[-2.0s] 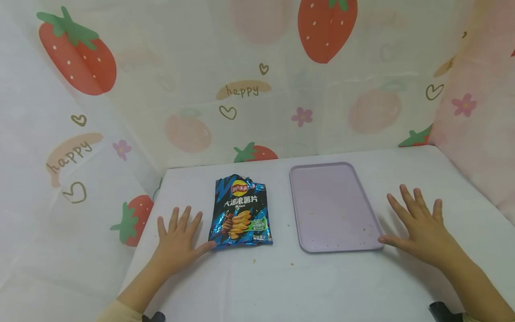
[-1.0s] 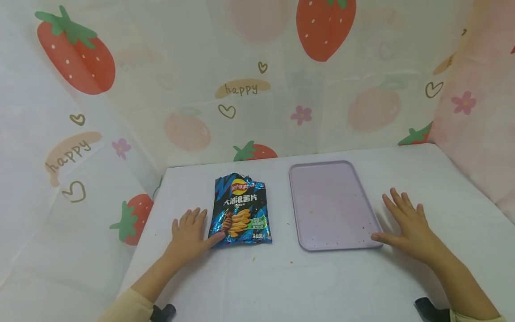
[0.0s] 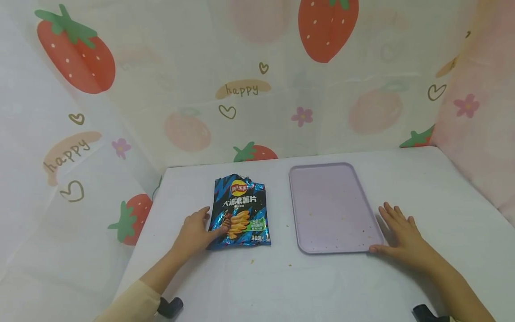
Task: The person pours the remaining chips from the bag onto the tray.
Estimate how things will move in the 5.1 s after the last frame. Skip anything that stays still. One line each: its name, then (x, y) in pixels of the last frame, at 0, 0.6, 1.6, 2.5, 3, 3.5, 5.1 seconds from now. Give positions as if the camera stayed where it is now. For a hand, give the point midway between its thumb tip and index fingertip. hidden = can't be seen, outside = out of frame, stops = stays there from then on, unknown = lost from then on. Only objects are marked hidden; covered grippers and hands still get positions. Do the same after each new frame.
blue Lay's chip bag: (239, 212) (239, 212) (241, 206) (257, 187) (273, 172) (294, 167) (311, 163)
left hand: (217, 213) (216, 215) (219, 207) (231, 187) (241, 170) (262, 153) (283, 144)

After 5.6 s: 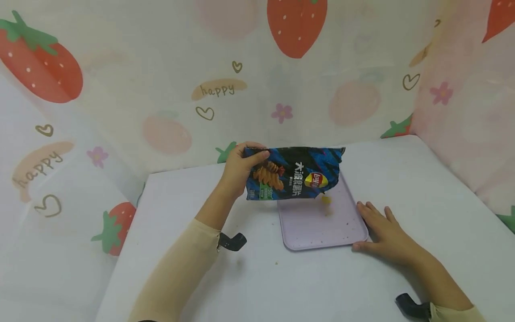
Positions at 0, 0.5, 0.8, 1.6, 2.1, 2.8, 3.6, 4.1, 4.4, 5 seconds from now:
blue Lay's chip bag: (293, 174) (293, 172) (290, 181) (283, 177) (282, 179) (280, 183) (280, 176) (277, 179) (272, 165) (268, 162)
left hand: (264, 150) (262, 152) (261, 158) (253, 155) unknown

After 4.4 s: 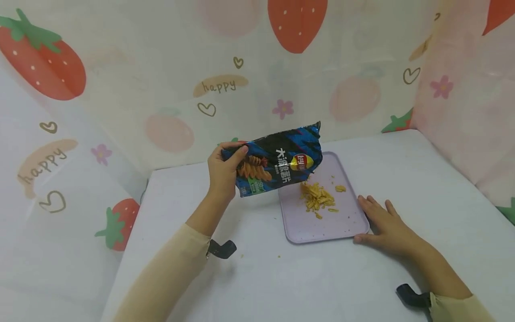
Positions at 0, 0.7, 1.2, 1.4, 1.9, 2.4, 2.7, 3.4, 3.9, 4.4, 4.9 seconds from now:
blue Lay's chip bag: (276, 160) (272, 157) (285, 168) (284, 168) (280, 160) (287, 163) (285, 160) (290, 163) (284, 156) (285, 156) (289, 164)
left hand: (246, 149) (238, 147) (252, 154) (254, 154) (249, 147) (253, 146) (257, 148) (262, 148) (255, 142) (256, 142) (261, 142)

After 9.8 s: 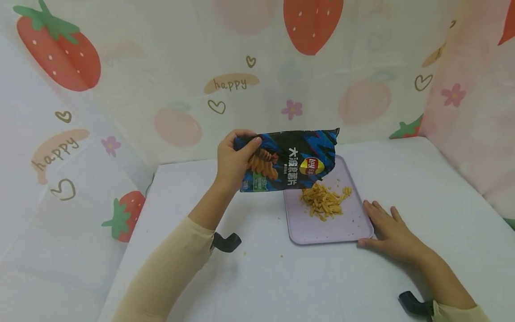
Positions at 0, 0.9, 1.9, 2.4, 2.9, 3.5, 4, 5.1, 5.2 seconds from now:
blue Lay's chip bag: (287, 160) (266, 160) (246, 177) (242, 179) (240, 182) (241, 185) (239, 188) (244, 191) (244, 191)
left hand: (256, 138) (227, 146) (208, 170) (205, 175) (205, 177) (205, 178) (206, 181) (211, 185) (212, 186)

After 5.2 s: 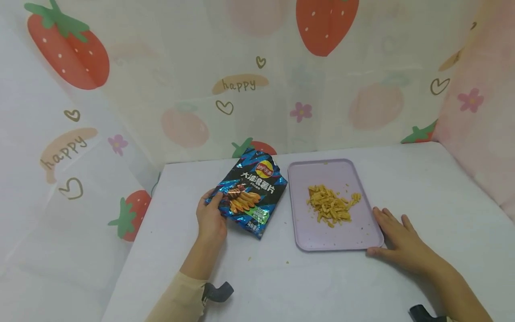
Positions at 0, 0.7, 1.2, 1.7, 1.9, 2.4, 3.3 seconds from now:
blue Lay's chip bag: (250, 193) (252, 196) (254, 201) stops
left hand: (218, 187) (223, 191) (225, 200) (225, 207) (224, 209) (224, 210) (227, 212)

